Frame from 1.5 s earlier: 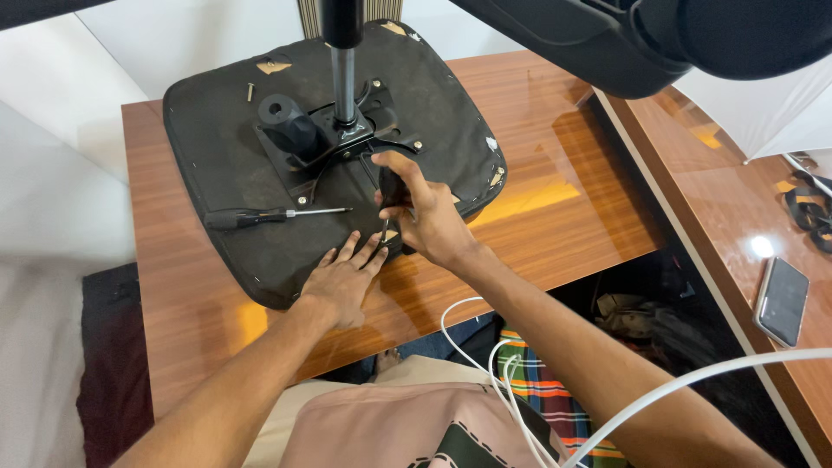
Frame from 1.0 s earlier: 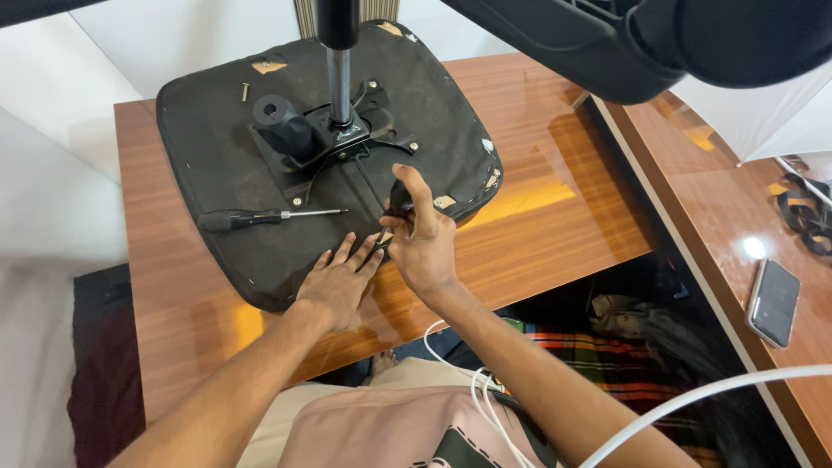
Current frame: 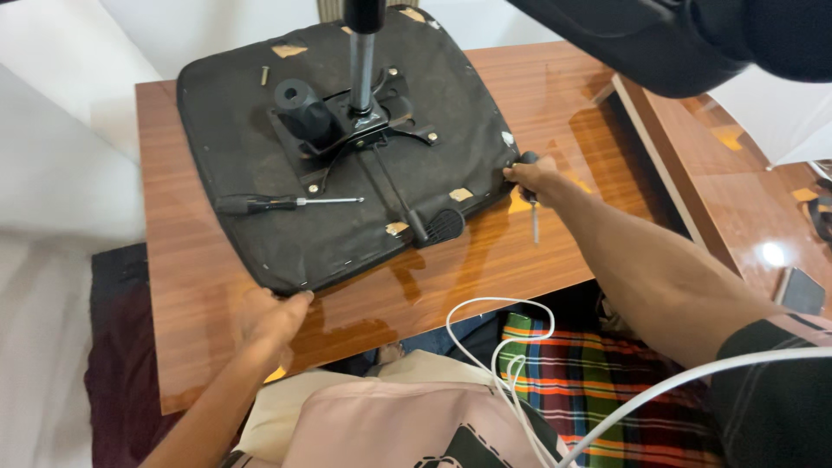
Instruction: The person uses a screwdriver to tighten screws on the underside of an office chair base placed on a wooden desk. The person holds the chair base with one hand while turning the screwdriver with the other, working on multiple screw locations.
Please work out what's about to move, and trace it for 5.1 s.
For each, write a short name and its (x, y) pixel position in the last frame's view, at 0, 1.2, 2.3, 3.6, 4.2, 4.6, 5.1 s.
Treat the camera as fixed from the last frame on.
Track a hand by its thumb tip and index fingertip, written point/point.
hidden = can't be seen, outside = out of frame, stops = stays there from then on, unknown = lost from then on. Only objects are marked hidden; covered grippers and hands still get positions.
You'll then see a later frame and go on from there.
black office chair seat with wheeled base: (348, 139) (320, 146) (296, 147) (323, 152) stops
large black-handled screwdriver: (532, 189) (469, 274) (412, 290) (521, 186) (444, 205) (433, 246) (427, 249)
left hand: (307, 297)/(288, 310) (196, 255)/(187, 257) (270, 240)/(203, 213) (426, 312)/(432, 283) (377, 291)/(374, 261) (371, 336)/(383, 272) (375, 336)/(387, 275)
right hand: (500, 171)/(511, 175) (449, 253)/(459, 262) (383, 257)/(397, 272) (505, 132)/(516, 141) (440, 211)/(454, 179) (440, 257)/(436, 226) (434, 260)/(427, 228)

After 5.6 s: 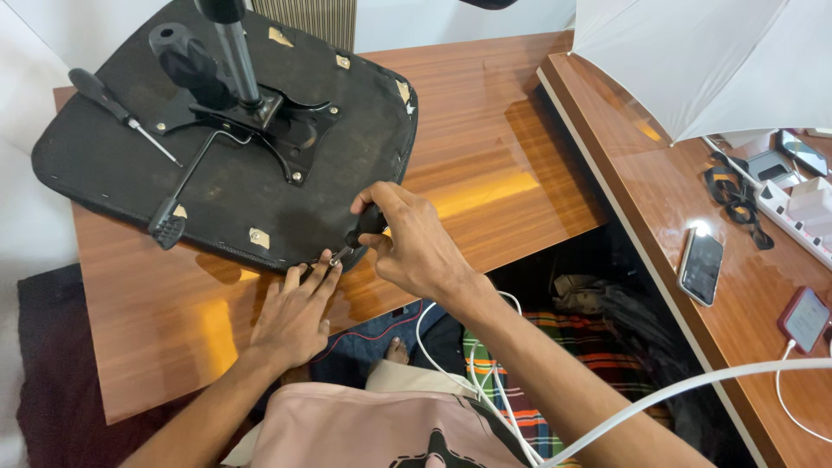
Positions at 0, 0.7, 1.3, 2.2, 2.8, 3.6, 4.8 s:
large black-handled screwdriver: (363, 229) (334, 229) (333, 223) (335, 225) (333, 223) (336, 222) (340, 218)
right hand: (374, 240)/(362, 209) (328, 240)/(314, 191) (321, 242)/(312, 180) (323, 244)/(315, 184) (333, 238)/(313, 183) (321, 242)/(316, 172) (330, 240)/(322, 173)

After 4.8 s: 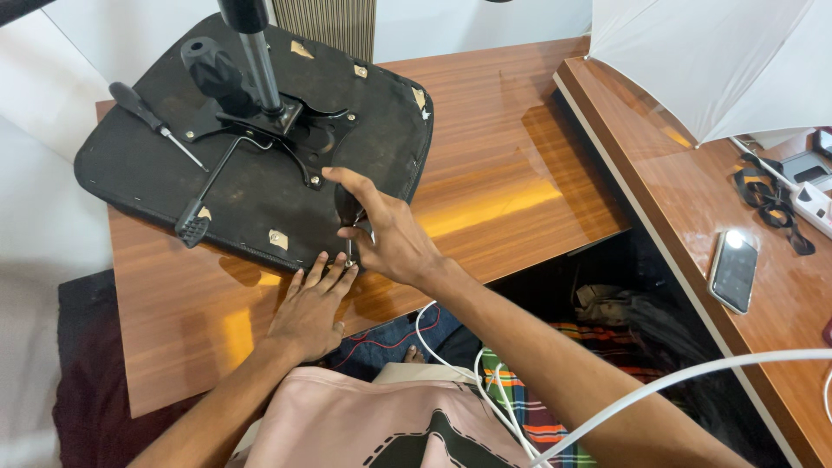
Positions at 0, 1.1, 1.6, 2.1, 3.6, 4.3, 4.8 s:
large black-handled screwdriver: (348, 214) (351, 233) (340, 222) (337, 222) (341, 220) stops
right hand: (339, 236)/(330, 171) (327, 241)/(322, 183) (333, 240)/(319, 183) (330, 244)/(317, 183) (325, 242)/(327, 175) (322, 243)/(320, 177) (325, 241)/(329, 173)

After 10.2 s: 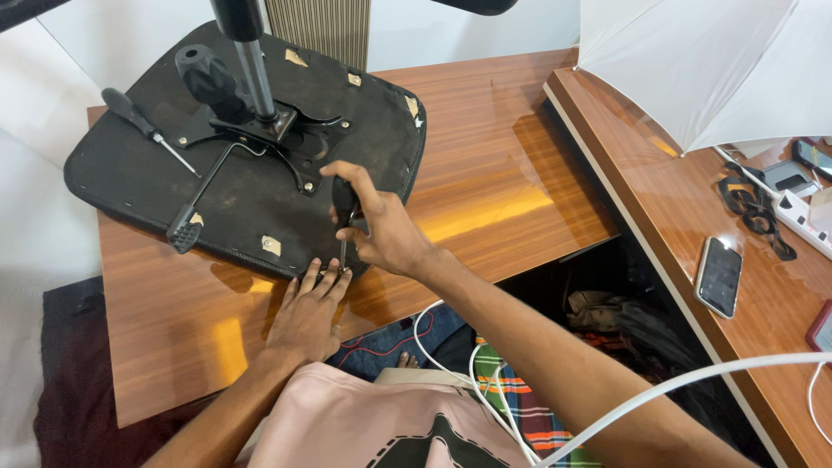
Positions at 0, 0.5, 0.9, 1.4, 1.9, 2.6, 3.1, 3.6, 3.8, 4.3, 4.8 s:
large black-handled screwdriver: (345, 211) (347, 221) (335, 230) (344, 217) (340, 220) (343, 220) (330, 224) (339, 223) (353, 223) (345, 222) (357, 157)
right hand: (337, 234)/(326, 168) (329, 244)/(338, 178) (332, 249)/(311, 193) (334, 236)/(326, 176) (320, 241)/(325, 176) (350, 238)/(326, 181) (340, 239)/(312, 179) (328, 244)/(328, 183) (330, 241)/(347, 181) (327, 241)/(338, 179) (345, 165)/(359, 98)

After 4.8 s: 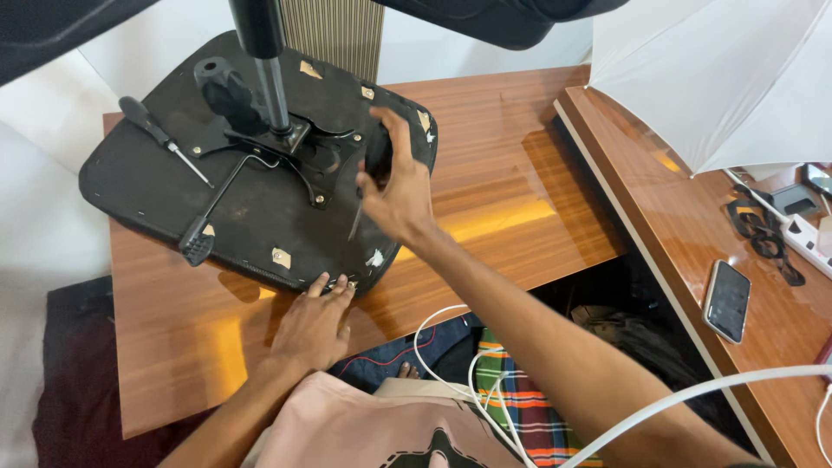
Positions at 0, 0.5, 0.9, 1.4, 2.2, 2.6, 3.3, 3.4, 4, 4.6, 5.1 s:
black office chair seat with wheeled base: (270, 157) (284, 155) (288, 151) (283, 156) stops
large black-handled screwdriver: (372, 165) (373, 125) (355, 131) (350, 135) (352, 133) (350, 135) (348, 139) (349, 140) (331, 138) (333, 133) (331, 131)
left hand: (345, 326)/(350, 280) (163, 69)/(154, 84) (82, 33)/(122, 88) (338, 256)/(324, 212) (343, 276)/(331, 221) (345, 275)/(334, 218) (344, 279)/(334, 221) (344, 278)/(334, 220) (344, 280)/(334, 221) (337, 291)/(335, 220) (336, 291)/(335, 220)
right hand: (359, 173)/(377, 109) (352, 133)/(380, 78) (338, 145)/(356, 88) (333, 147)/(348, 90) (338, 146)/(349, 90) (339, 150)/(345, 95) (340, 152)/(339, 98) (345, 151)/(341, 98) (312, 159)/(316, 91) (327, 156)/(319, 77) (322, 150)/(310, 77)

